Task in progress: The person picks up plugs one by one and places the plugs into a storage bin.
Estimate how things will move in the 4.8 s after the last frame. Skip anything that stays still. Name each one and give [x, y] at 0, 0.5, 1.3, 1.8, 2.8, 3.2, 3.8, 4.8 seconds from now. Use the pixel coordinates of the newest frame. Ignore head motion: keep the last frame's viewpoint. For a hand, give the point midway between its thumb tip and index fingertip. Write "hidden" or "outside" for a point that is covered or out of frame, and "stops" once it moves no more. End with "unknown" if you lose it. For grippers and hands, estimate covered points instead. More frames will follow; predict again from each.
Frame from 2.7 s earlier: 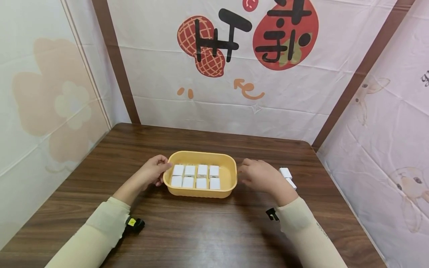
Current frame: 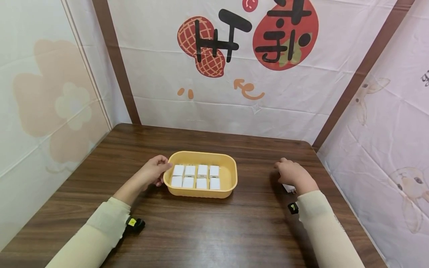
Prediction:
white charger plug: hidden [283, 173] [283, 172] [283, 173] [283, 173] [283, 173] [279, 171] [267, 169]
right hand: [268, 173] [272, 174] [274, 172] [273, 172] [273, 172] [271, 172] [268, 170] [256, 169]

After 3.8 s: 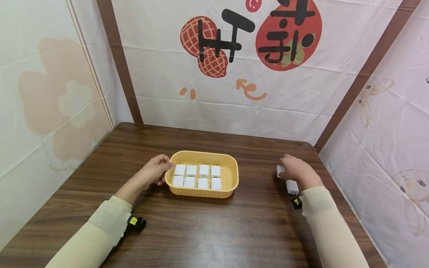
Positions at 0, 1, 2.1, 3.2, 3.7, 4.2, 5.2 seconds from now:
white charger plug: [281, 171] [269, 169] [248, 164] [232, 162] [228, 163] [225, 167] [224, 170]
right hand: [269, 171] [257, 169] [237, 165] [221, 165] [216, 167] [215, 169] [214, 171]

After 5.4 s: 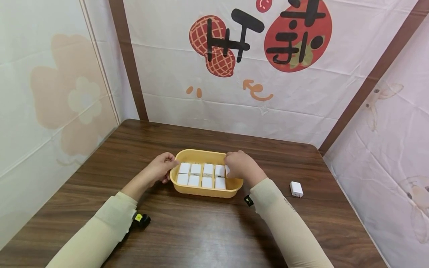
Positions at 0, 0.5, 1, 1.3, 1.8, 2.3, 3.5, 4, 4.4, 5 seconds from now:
right hand: [219, 170] [217, 171] [216, 171] [217, 172] [216, 172] [217, 173] [220, 173] [226, 171] [236, 170] [260, 176]

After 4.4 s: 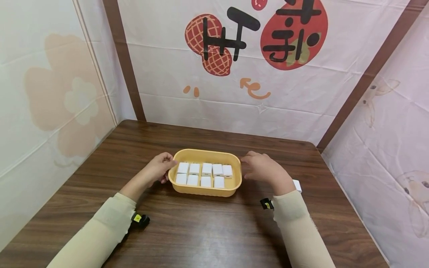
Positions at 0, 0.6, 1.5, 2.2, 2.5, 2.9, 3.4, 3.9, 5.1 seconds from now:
white charger plug: [296, 186] [296, 186] [296, 186] [294, 187] [293, 186] [294, 186] [294, 186] [288, 182] [273, 172]
right hand: [234, 169] [258, 174] [274, 179] [281, 183] [282, 184] [284, 185] [284, 185] [277, 182] [262, 171]

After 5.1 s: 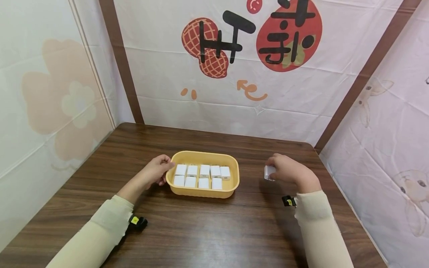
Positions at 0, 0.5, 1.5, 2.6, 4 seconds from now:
white charger plug: [269, 173] [262, 169] [244, 166] [228, 172] [224, 181]
right hand: [259, 172] [251, 168] [234, 167] [220, 175] [217, 181]

